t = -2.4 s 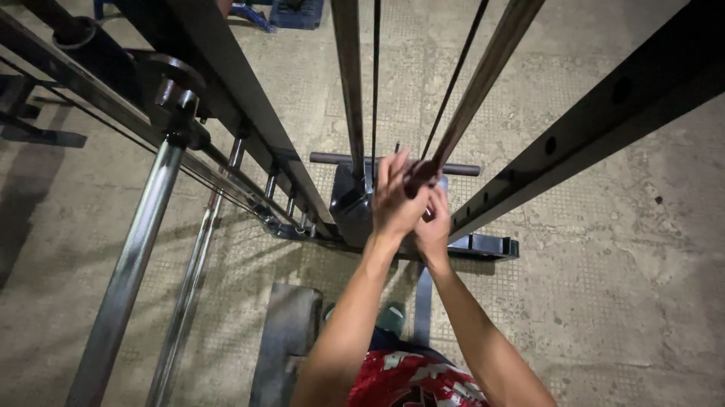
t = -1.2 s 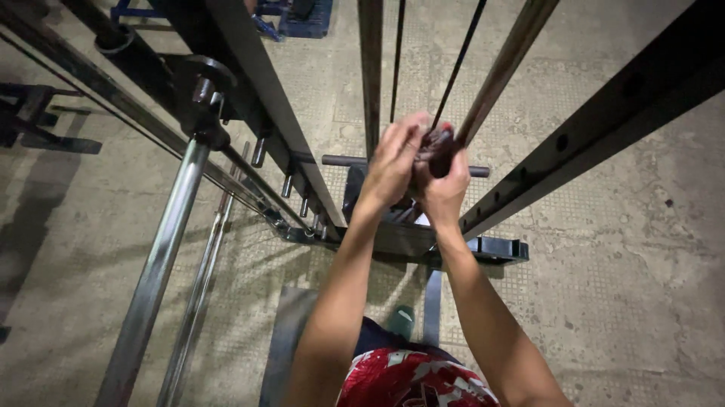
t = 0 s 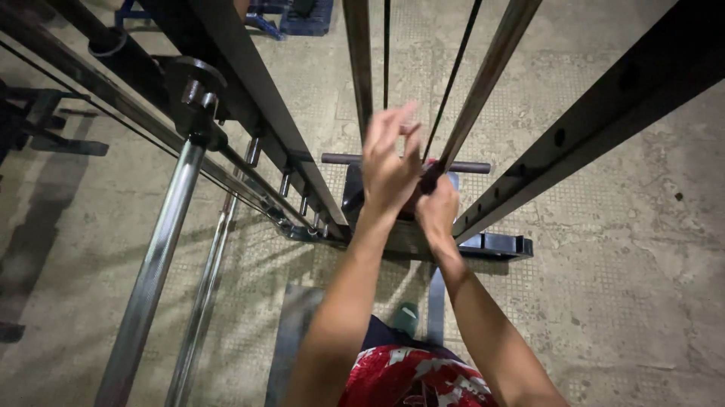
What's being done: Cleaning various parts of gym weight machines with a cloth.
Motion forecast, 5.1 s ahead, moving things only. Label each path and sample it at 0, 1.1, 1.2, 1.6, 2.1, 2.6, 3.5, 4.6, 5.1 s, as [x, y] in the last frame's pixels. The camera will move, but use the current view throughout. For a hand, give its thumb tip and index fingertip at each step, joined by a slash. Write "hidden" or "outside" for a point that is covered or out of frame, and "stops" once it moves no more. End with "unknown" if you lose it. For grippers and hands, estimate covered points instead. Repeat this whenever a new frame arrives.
brownish cloth with red spots: [429, 176] [396, 138] [394, 141] [390, 171] [361, 223] [362, 235] [356, 204] [356, 226] [345, 218]
left hand: [427, 133]/[428, 115] [390, 134]/[385, 112] [391, 137]/[383, 110] [400, 166]/[375, 138] [359, 221]/[354, 209] [355, 227]/[350, 215] [351, 214]/[342, 205] [358, 233]/[354, 228] [345, 225]/[336, 220]
right hand: [421, 181]/[427, 174] [386, 145]/[396, 128] [385, 147]/[395, 134] [386, 180]/[384, 168] [369, 214]/[370, 205] [369, 240]/[372, 220] [362, 216]/[366, 205] [363, 236]/[360, 225] [352, 228]/[345, 215]

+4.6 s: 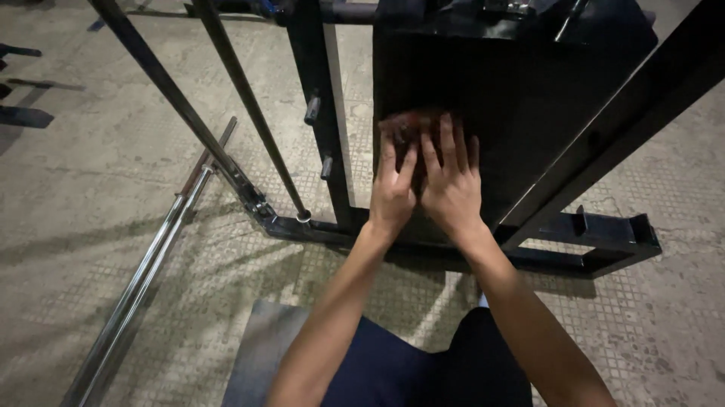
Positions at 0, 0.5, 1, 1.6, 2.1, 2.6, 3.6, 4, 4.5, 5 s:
brownish cloth with red spots: [415, 138] [405, 100] [409, 66] [410, 121] [407, 137] [399, 176] [397, 194] [398, 210] [390, 223] [393, 239]
left hand: [411, 162]/[414, 135] [400, 125]/[393, 90] [406, 102]/[403, 60] [410, 145]/[404, 110] [401, 154]/[410, 125] [388, 196]/[389, 162] [386, 188]/[382, 184] [381, 203]/[380, 204] [367, 208]/[368, 205] [368, 225]/[374, 220]
right hand: [425, 161]/[425, 126] [412, 130]/[409, 87] [417, 103]/[414, 55] [429, 111]/[436, 69] [424, 177]/[415, 151] [408, 203]/[406, 174] [399, 194]/[411, 191] [411, 204]/[431, 188] [413, 233]/[387, 237] [413, 229]/[402, 219]

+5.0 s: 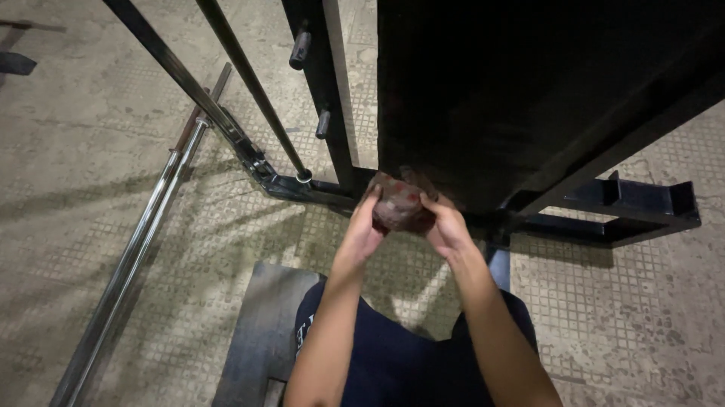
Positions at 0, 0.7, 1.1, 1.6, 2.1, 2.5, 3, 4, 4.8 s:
brownish cloth with red spots: [400, 203] [406, 187] [406, 183] [403, 193] [418, 207] [422, 213] [408, 219] [396, 209] [393, 201]
left hand: [373, 188]/[380, 181] [390, 181]/[372, 186] [393, 176]/[379, 174] [387, 195]/[381, 189] [401, 227]/[398, 235] [394, 214]/[387, 221] [376, 195]/[390, 200] [384, 201]/[377, 197] [392, 200]/[390, 187]
right hand: [422, 194]/[411, 182] [419, 189]/[431, 179] [416, 184]/[438, 180] [404, 198]/[428, 188] [434, 205]/[429, 196] [442, 210]/[431, 206] [422, 213]/[427, 207] [408, 210]/[423, 206] [415, 223]/[412, 222]

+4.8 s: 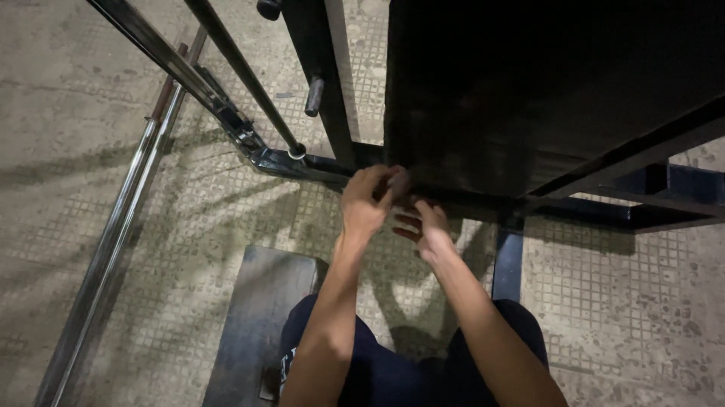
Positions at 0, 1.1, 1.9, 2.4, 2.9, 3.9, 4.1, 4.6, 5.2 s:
brownish cloth with red spots: [394, 184] [429, 176] [443, 194] [452, 192] [462, 199] [496, 204] [518, 198] [517, 187] [517, 173]
left hand: [393, 184]/[391, 169] [420, 179]/[409, 174] [427, 195]/[427, 186] [437, 200]/[443, 183] [447, 211]/[461, 185] [492, 227]/[499, 200] [497, 227]/[506, 194] [491, 223]/[500, 192] [490, 209]/[500, 173]
right hand: [418, 202]/[414, 201] [443, 183]/[457, 184] [450, 196]/[460, 187] [462, 198]/[482, 183] [469, 199]/[500, 186] [530, 197]/[524, 190] [526, 203]/[552, 188] [510, 211]/[552, 183] [488, 212]/[518, 172]

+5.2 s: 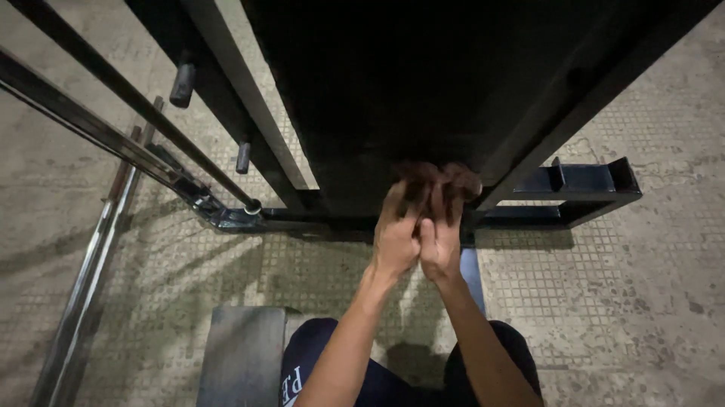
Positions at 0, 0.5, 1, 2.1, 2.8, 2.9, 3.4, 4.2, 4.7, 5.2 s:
brownish cloth with red spots: [437, 184] [455, 174] [449, 181] [415, 172] [380, 184] [408, 187] [355, 173] [345, 151] [458, 146] [380, 145]
left hand: [424, 219]/[424, 187] [438, 239]/[448, 196] [433, 228]/[441, 188] [405, 207]/[398, 179] [389, 206]/[369, 174] [401, 215]/[393, 186] [370, 201]/[354, 173] [345, 180]/[325, 143] [445, 188]/[452, 151] [378, 173]/[347, 141]
right hand: [423, 222]/[439, 184] [447, 192]/[490, 162] [445, 208]/[456, 181] [400, 220]/[400, 192] [380, 212]/[377, 190] [394, 218]/[395, 200] [352, 209]/[352, 182] [335, 196]/[334, 159] [454, 187]/[472, 146] [372, 192]/[376, 150]

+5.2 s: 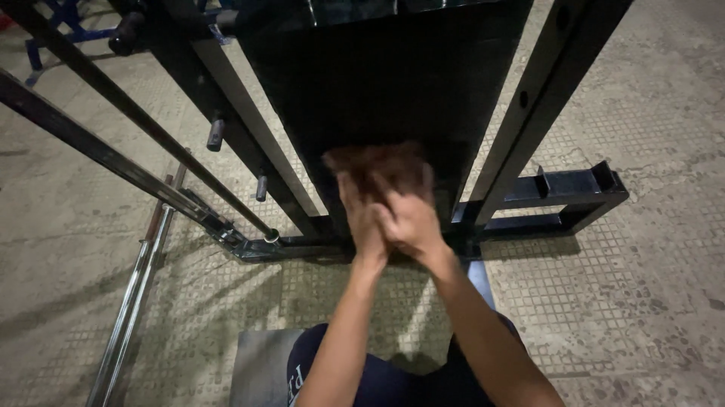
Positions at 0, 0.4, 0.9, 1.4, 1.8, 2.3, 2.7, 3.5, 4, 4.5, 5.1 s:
brownish cloth with red spots: [377, 167] [444, 155] [402, 155] [409, 148] [420, 134] [391, 128] [441, 109] [442, 86] [401, 78] [496, 56] [438, 79]
left hand: [378, 192]/[348, 166] [434, 194]/[434, 165] [405, 191]/[395, 163] [445, 183]/[441, 153] [419, 174]/[408, 142] [412, 163]/[395, 128] [437, 155]/[432, 129] [435, 143]/[419, 102] [399, 122]/[375, 78] [483, 116]/[481, 77] [436, 115]/[411, 82]
right hand: [374, 209]/[374, 172] [435, 188]/[448, 150] [397, 194]/[405, 161] [401, 195]/[402, 178] [416, 179]/[425, 140] [381, 172]/[389, 130] [437, 155]/[450, 107] [428, 142]/[442, 80] [385, 138]/[397, 85] [488, 112]/[507, 58] [418, 139]/[433, 84]

